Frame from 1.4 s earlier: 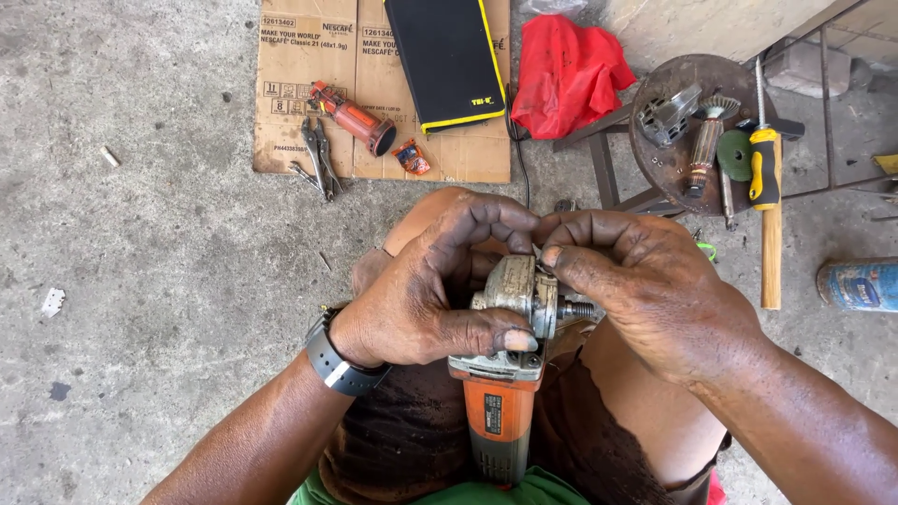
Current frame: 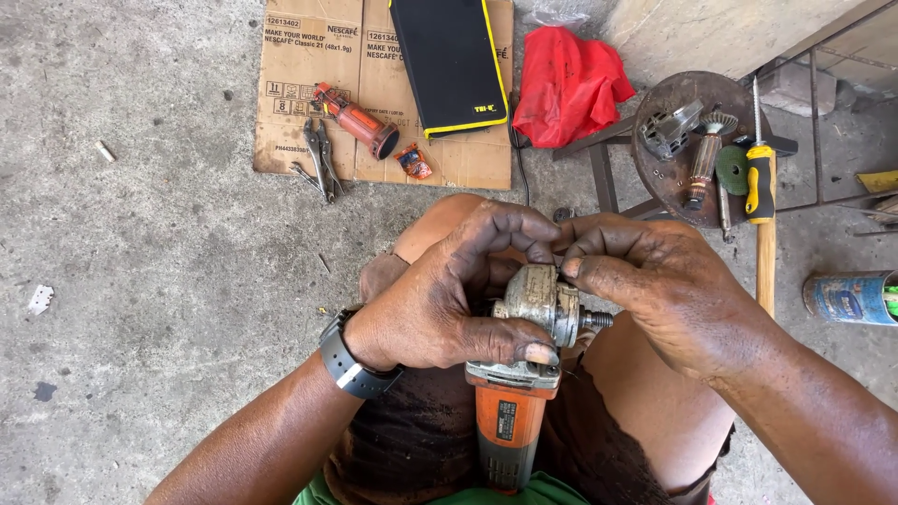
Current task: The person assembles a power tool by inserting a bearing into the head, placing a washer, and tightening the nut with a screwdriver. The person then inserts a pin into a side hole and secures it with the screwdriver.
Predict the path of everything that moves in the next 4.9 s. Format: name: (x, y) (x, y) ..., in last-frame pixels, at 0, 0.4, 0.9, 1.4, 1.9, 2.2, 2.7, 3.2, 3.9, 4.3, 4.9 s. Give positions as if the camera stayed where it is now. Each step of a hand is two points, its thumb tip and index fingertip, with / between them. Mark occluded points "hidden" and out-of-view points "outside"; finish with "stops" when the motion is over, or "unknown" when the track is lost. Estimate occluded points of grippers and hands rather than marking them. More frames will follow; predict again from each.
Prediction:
left hand: (537, 352)/(552, 236) (533, 354)/(548, 238) (530, 355)/(548, 237) (532, 357)/(548, 239) (529, 358)/(545, 236) (531, 360)/(545, 241) (531, 358)/(546, 238) (530, 358)/(545, 239) (531, 358)/(547, 240) (531, 358)/(546, 241) (537, 357)/(550, 217)
right hand: (567, 267)/(567, 283) (562, 263)/(576, 283) (568, 270)/(557, 276) (563, 259)/(565, 281) (567, 265)/(556, 269) (566, 265)/(567, 274) (567, 264)/(570, 284) (566, 258)/(551, 262) (562, 261)/(554, 269) (564, 267)/(556, 269) (569, 259)/(546, 253)

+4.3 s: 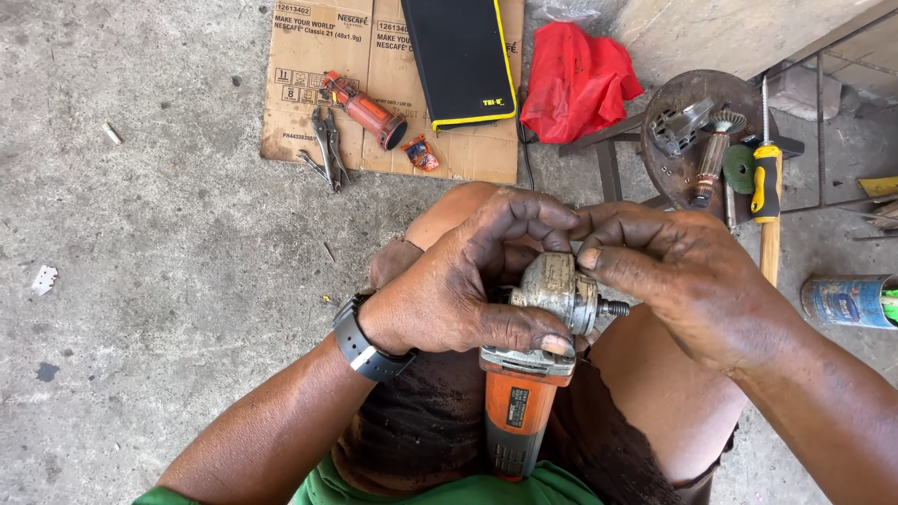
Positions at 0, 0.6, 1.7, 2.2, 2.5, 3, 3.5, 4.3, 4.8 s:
orange angle grinder: (529, 361) (535, 361) (589, 317) (610, 315) (616, 311) (622, 310) (619, 299) (592, 332) (560, 323)
yellow and black screwdriver: (766, 163) (766, 163) (766, 163) (766, 163) (766, 163) (766, 163) (768, 161) (757, 351) (727, 340)
small metal screw: hidden hidden (595, 253) (609, 252) (615, 246) (620, 243) (623, 248) (607, 266) (585, 266)
left hand: (550, 342)/(568, 227) (557, 340)/(573, 203) (554, 318)/(577, 198) (581, 308)/(586, 207) (592, 300)/(589, 220) (615, 315)/(606, 233) (622, 330)/(605, 231) (592, 354)/(584, 237) (567, 347)/(560, 240)
right hand: (580, 256)/(571, 258) (588, 248)/(564, 242) (739, 342)/(719, 350) (717, 368)/(686, 367) (725, 375)/(682, 367) (772, 363)/(728, 349) (746, 194)/(772, 194) (812, 399)/(821, 351) (789, 378)/(805, 339)

